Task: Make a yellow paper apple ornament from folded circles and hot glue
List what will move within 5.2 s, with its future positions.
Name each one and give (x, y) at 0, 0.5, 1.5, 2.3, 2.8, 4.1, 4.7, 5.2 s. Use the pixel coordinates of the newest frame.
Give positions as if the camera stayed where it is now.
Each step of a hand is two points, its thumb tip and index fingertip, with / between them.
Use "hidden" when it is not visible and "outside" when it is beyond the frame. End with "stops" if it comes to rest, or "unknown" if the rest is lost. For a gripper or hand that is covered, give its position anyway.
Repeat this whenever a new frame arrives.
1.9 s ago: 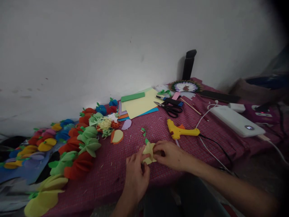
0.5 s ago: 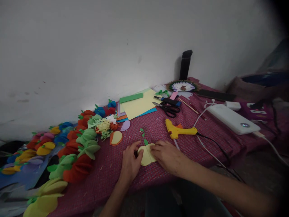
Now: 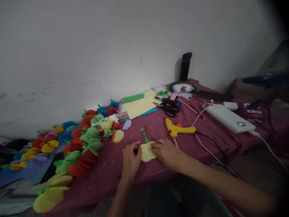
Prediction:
yellow hot glue gun: (176, 130) (176, 130) (173, 130) (168, 133) (156, 137) stops
left hand: (140, 147)/(141, 142) (144, 158)/(152, 150) (144, 166)/(153, 156) (149, 168)/(151, 157) stops

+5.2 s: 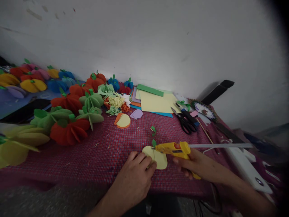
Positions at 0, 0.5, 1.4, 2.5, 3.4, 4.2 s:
curled green paper stem: (153, 131) (153, 131) (156, 130) (163, 129) (161, 134) (165, 131)
left hand: (154, 178)/(159, 166) (151, 176)/(161, 164) (158, 134)/(155, 135) (164, 126)/(164, 135) (166, 140)/(163, 144) (164, 136)/(161, 140)

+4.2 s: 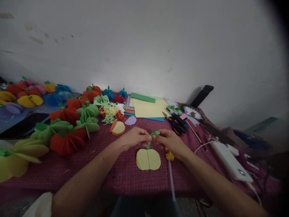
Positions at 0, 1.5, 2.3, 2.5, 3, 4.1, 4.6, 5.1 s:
curled green paper stem: (155, 134) (146, 145) stops
left hand: (153, 137)/(151, 141) (139, 160)/(141, 160) (141, 160)/(147, 154) (141, 160)/(148, 154) (140, 160)/(147, 155) (140, 157)/(148, 154) (139, 157)/(148, 153) (138, 156)/(144, 156)
right hand: (153, 136)/(154, 138) (147, 147)/(149, 149) (147, 147)/(148, 150) (148, 147)/(148, 149) (148, 147)/(146, 148) (156, 148)/(151, 149) (152, 151)/(148, 153) (151, 152)/(147, 153)

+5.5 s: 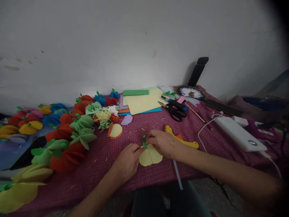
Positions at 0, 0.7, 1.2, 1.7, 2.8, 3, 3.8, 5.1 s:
yellow hot glue gun: (176, 139) (173, 139) (173, 139) (172, 139) (176, 140) (186, 136) (173, 141) (167, 141)
left hand: (138, 156)/(147, 152) (139, 157)/(149, 149) (136, 149)/(142, 144) (136, 145)/(145, 138) (139, 153)/(139, 153) (139, 154)/(138, 153) (142, 177)/(145, 166) (141, 181)/(145, 167)
right hand: (151, 144)/(147, 146) (182, 152)/(173, 151) (189, 150)/(179, 141) (187, 147)/(176, 137) (186, 148)/(174, 136) (186, 151)/(177, 143) (168, 153)/(169, 154) (162, 152)/(168, 158)

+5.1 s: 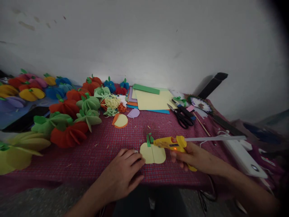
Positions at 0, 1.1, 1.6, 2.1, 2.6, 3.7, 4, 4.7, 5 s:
yellow hot glue gun: (174, 144) (173, 143) (174, 142) (172, 143) (168, 142) (163, 146) (165, 145) (173, 142) (171, 142)
right hand: (171, 153)/(173, 160) (169, 153)/(172, 157) (171, 152)/(178, 160) (169, 152)/(172, 155) (166, 151)/(171, 157) (162, 155)/(167, 162) (163, 153)/(168, 161) (170, 151)/(176, 160) (168, 152)/(174, 159)

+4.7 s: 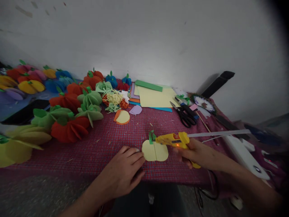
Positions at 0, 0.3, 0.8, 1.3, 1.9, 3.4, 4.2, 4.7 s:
yellow hot glue gun: (177, 140) (175, 141) (167, 143) (167, 148) (169, 152) (177, 156) (183, 157) (178, 157)
right hand: (174, 150)/(180, 159) (172, 150)/(177, 157) (166, 151)/(171, 159) (166, 157)/(170, 163) (169, 162)/(173, 168) (178, 170)/(187, 176) (184, 169)/(188, 175) (181, 168)/(187, 176)

